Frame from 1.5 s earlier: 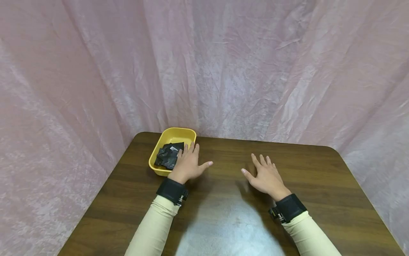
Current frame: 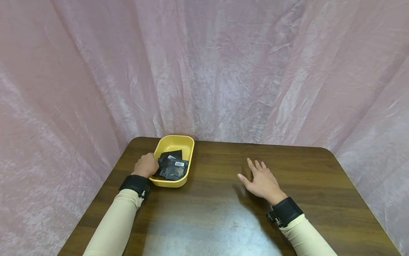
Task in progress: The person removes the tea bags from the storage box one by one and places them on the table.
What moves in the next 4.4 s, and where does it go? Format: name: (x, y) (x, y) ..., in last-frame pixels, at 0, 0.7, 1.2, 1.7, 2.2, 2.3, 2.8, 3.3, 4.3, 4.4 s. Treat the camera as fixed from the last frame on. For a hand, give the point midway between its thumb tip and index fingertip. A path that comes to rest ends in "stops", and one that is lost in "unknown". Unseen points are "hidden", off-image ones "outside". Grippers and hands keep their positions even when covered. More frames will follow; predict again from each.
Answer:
yellow plastic storage box: (172, 161) (179, 173) stops
black tea bag packet: (176, 169) (183, 182) (183, 182) (183, 182) (182, 183) (181, 182) (181, 182) (181, 179) (219, 150) (221, 152)
left hand: (154, 160) (160, 177) stops
right hand: (241, 166) (238, 167) (224, 161) (192, 169) (185, 180) (185, 180) (183, 177) (182, 174) (217, 144) (219, 145)

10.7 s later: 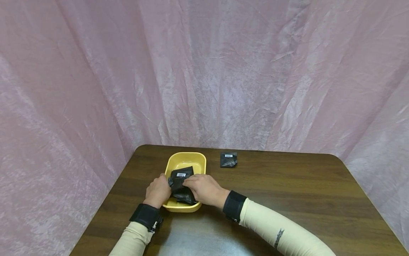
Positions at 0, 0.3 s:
black tea bag packet: (183, 188) (180, 180)

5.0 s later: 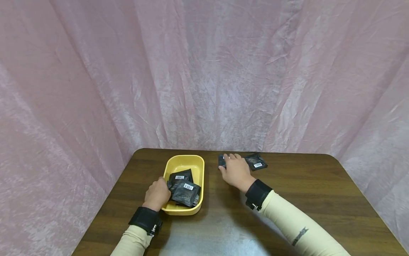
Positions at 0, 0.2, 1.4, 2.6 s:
right hand: (220, 161) (210, 162) (179, 197) (184, 192)

